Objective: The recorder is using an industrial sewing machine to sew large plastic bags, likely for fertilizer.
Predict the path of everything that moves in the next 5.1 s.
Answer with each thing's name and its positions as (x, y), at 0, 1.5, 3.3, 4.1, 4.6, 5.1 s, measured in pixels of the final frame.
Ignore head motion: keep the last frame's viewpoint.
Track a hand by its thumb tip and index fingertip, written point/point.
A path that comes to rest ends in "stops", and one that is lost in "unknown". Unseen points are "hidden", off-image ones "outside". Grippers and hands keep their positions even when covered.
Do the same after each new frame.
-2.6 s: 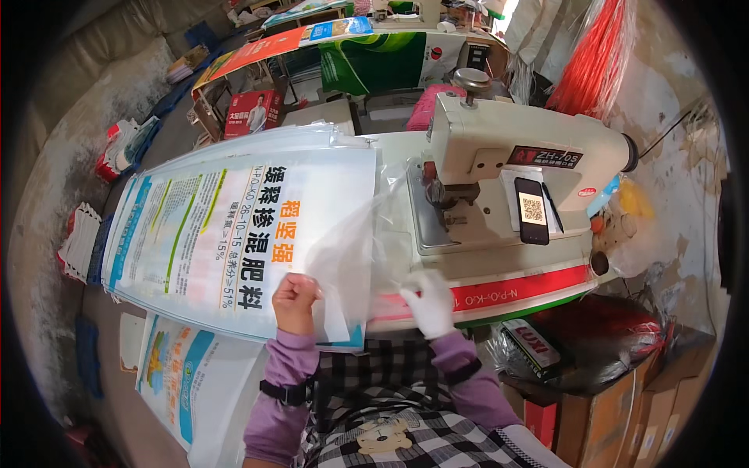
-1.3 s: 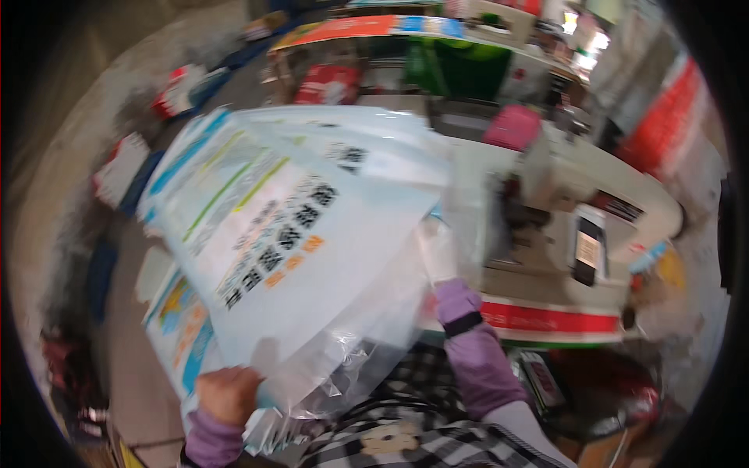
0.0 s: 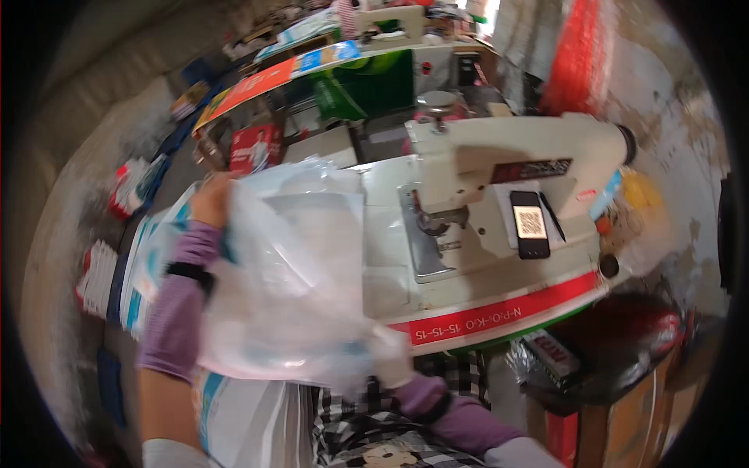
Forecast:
white printed fertilizer bag: (263, 287) (317, 194) (309, 270) (314, 277) (262, 240) (310, 266)
left hand: (226, 187)/(230, 180) (294, 287)/(299, 271) (411, 404)/(399, 390) (400, 384)/(417, 362) (108, 171)/(105, 170) (343, 310)/(349, 282)
right hand: (362, 335)/(352, 327) (421, 274)/(422, 258) (408, 281)/(405, 287) (409, 270)/(409, 269) (394, 316)/(396, 315) (370, 415)/(362, 406)

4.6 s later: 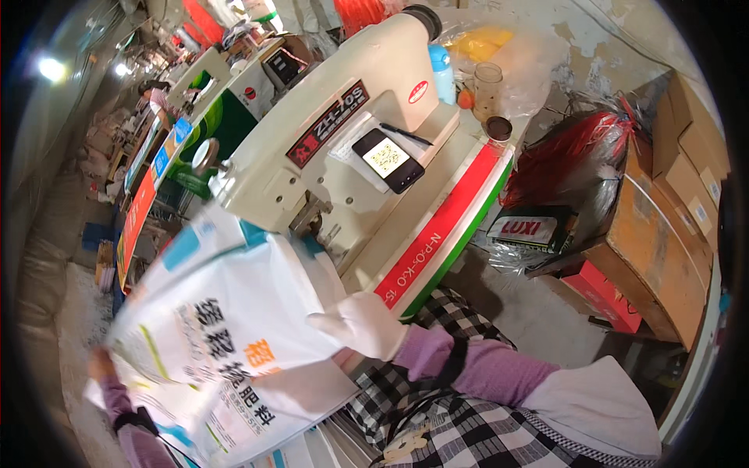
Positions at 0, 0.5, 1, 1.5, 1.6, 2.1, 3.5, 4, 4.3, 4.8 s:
white printed fertilizer bag: (222, 322) (232, 309) (169, 290) (178, 318) (180, 317) (176, 317) (225, 325) (191, 425) outside outside
left hand: (100, 350)/(98, 351) (292, 337)/(292, 311) (328, 275)/(310, 256) (345, 293)/(344, 283) (367, 300)/(368, 291) (339, 269)/(327, 248) (205, 410)/(199, 394) (324, 455)/(328, 457) outside outside
right hand: (323, 319)/(333, 315) (384, 404)/(376, 400) (399, 387)/(397, 388) (390, 397)/(387, 396) (393, 395)/(390, 395) (393, 402)/(394, 398) (282, 348)/(291, 337) (282, 329)/(272, 313) (276, 337)/(260, 333) (323, 400)/(315, 399)

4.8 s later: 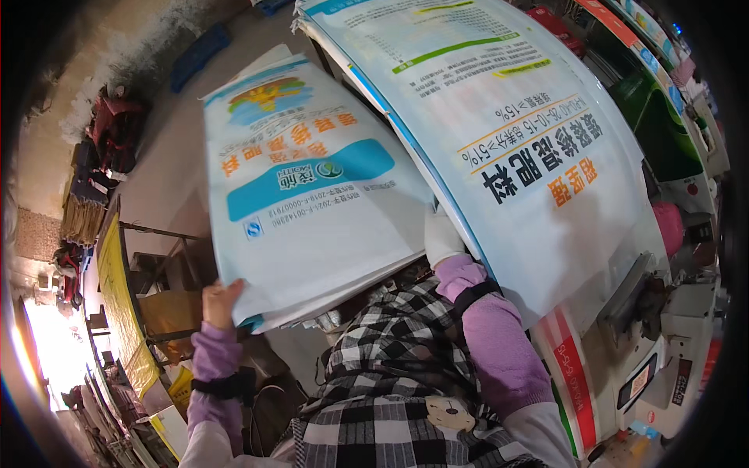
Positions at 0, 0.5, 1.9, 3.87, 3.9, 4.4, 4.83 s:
white printed fertilizer bag: (310, 187) (295, 181) (527, 313) stops
white printed fertilizer bag: (497, 135) (497, 135) (637, 192) (604, 193) (599, 192) (572, 184) (634, 222)
left hand: (237, 288)/(241, 288) (270, 292)/(256, 282) (555, 281)/(568, 276) (475, 258)/(480, 253) (461, 261)/(470, 256) (393, 279)/(401, 277) (364, 281)/(365, 283)
right hand: (429, 220)/(428, 206) (421, 260)/(423, 237) (575, 301)/(562, 287) (478, 285)/(475, 285) (466, 284)/(465, 285) (612, 304)/(623, 311) (605, 287)/(608, 282)

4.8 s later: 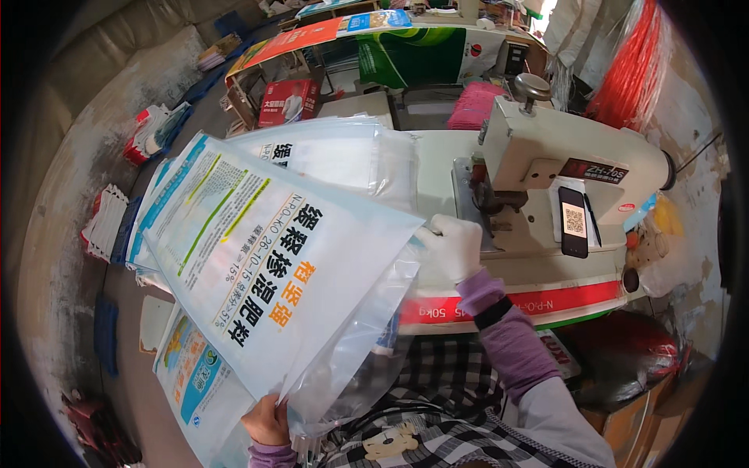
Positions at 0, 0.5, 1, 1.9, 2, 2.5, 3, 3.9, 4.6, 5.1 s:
white printed fertilizer bag: (275, 257) (280, 279) (382, 250) (386, 200) (361, 230) (408, 238) (393, 232) (379, 226) (373, 227) (372, 224)
left hand: (277, 402)/(276, 404) (220, 136)/(228, 125) (447, 188)/(459, 193) (392, 341)/(382, 332) (404, 367)/(384, 369) (473, 354)/(475, 350) (416, 358)/(425, 356) (422, 396)/(424, 380) (443, 379)/(437, 354) (430, 365)/(425, 353)
right hand: (428, 239)/(429, 232) (368, 349)/(364, 330) (473, 370)/(483, 349) (457, 273)/(451, 259) (418, 301)/(410, 288) (441, 362)/(437, 342) (433, 343)/(450, 313) (453, 311)/(459, 277) (464, 328)/(468, 311) (464, 341)/(465, 320)

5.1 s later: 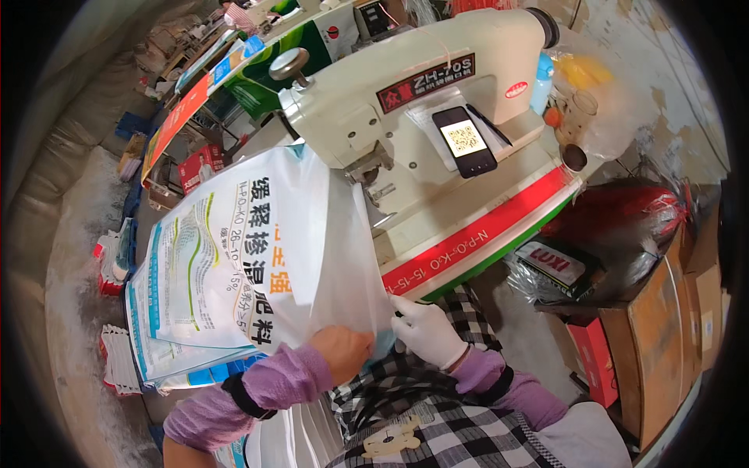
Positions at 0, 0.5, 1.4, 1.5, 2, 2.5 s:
white printed fertilizer bag: (252, 263) (251, 276) (254, 228) (238, 233) (211, 277) (229, 296)
left hand: (372, 355)/(364, 345) (415, 376)/(408, 376) (147, 245)/(146, 204) (137, 251)/(135, 222) (109, 327)/(110, 319) (310, 221)/(317, 210)
right hand: (393, 320)/(388, 298) (374, 241)/(383, 208) (381, 253)/(385, 250) (378, 253)/(380, 252) (352, 348)/(341, 338) (396, 363)/(399, 365)

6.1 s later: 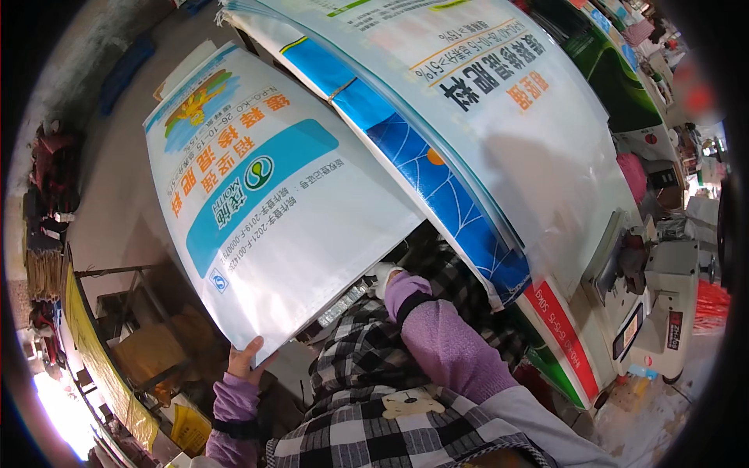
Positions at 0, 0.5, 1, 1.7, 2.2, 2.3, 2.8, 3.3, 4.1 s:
white printed fertilizer bag: (269, 199) (244, 205) (203, 166) stops
dark brown plywood board: hidden (333, 318) (232, 338) (268, 252) (282, 248) (277, 248) (285, 249) (281, 249) (273, 261)
left hand: (256, 339)/(254, 325) (244, 336)/(247, 329) (251, 327)/(258, 322) (308, 311)/(289, 296) (315, 321)/(300, 298) (307, 318)/(291, 299) (267, 353)/(262, 345) (296, 341)/(291, 324) (309, 224)/(301, 217)
right hand: (361, 277)/(359, 272) (375, 311)/(368, 313) (380, 315)/(367, 311) (312, 255)/(307, 253) (314, 253)/(304, 252) (313, 255)/(302, 254) (326, 241)/(323, 256) (313, 235)/(304, 245) (329, 255)/(318, 275)

